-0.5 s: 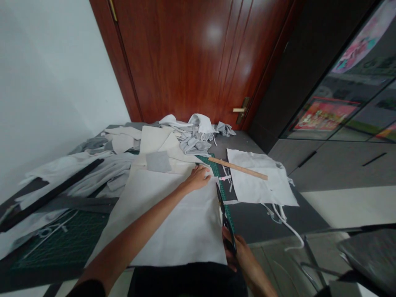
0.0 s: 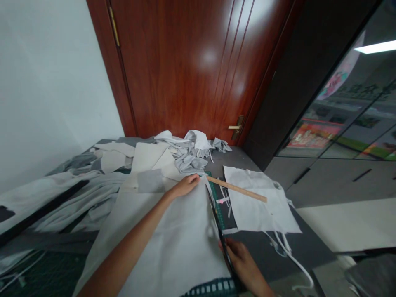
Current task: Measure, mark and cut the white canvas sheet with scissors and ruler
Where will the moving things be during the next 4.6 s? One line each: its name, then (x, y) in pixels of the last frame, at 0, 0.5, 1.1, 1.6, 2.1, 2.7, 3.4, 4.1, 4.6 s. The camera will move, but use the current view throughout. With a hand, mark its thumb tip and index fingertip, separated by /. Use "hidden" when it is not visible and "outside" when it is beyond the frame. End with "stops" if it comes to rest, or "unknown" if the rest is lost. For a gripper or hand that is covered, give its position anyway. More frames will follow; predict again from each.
black-handled scissors: (220, 233) (205, 199) (203, 193) stops
white canvas sheet: (164, 239) (162, 232) (161, 218) (162, 217) (164, 219) (164, 219) (165, 220) (163, 227) (161, 226)
left hand: (201, 179)/(199, 184) (183, 168)/(182, 170) (186, 168)/(183, 171) (193, 171)/(188, 176) (197, 174)/(192, 178) (199, 175)/(195, 179) stops
right hand: (220, 242)/(218, 253) (206, 204)/(214, 208) (202, 203)/(213, 206) (205, 203)/(211, 210) (205, 205)/(205, 212) stops

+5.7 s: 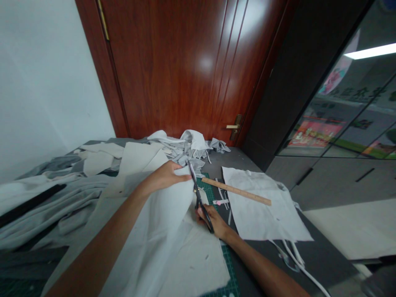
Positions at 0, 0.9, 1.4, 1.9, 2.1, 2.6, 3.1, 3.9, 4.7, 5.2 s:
black-handled scissors: (199, 198) (199, 199) (199, 198) (200, 198) (199, 197) (199, 198) (199, 198) (205, 194) (215, 188) (218, 191)
left hand: (194, 177)/(188, 180) (194, 177)/(187, 180) (193, 177)/(186, 180) (193, 177)/(186, 180) (192, 177)/(185, 180) (193, 177)/(186, 180) (187, 176)/(180, 180) (184, 176)/(179, 176) (181, 172)/(178, 176) (180, 172)/(177, 176)
right hand: (198, 208)/(202, 222) (198, 209)/(202, 222) (199, 209)/(203, 223) (199, 208)/(204, 222) (199, 208)/(203, 223) (199, 209)/(204, 223) (199, 209)/(205, 222) (204, 202)/(210, 217) (221, 194)/(227, 196) (227, 198)/(229, 199)

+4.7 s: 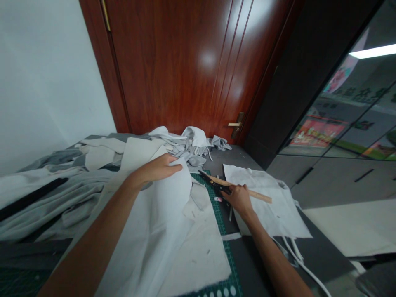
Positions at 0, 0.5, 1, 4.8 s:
black-handled scissors: (216, 185) (219, 187) (226, 190) (226, 190)
left hand: (184, 167)/(180, 171) (183, 167)/(180, 171) (193, 171)/(191, 173) (117, 189)/(115, 183)
right hand: (222, 191)/(228, 193) (228, 195)/(229, 196) (202, 207)/(203, 185) (208, 187)/(207, 190)

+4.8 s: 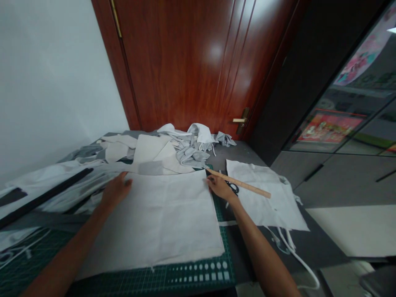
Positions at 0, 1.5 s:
left hand: (131, 179)/(129, 174) (183, 178)/(183, 177)
right hand: (209, 180)/(209, 183) (226, 200)/(225, 198)

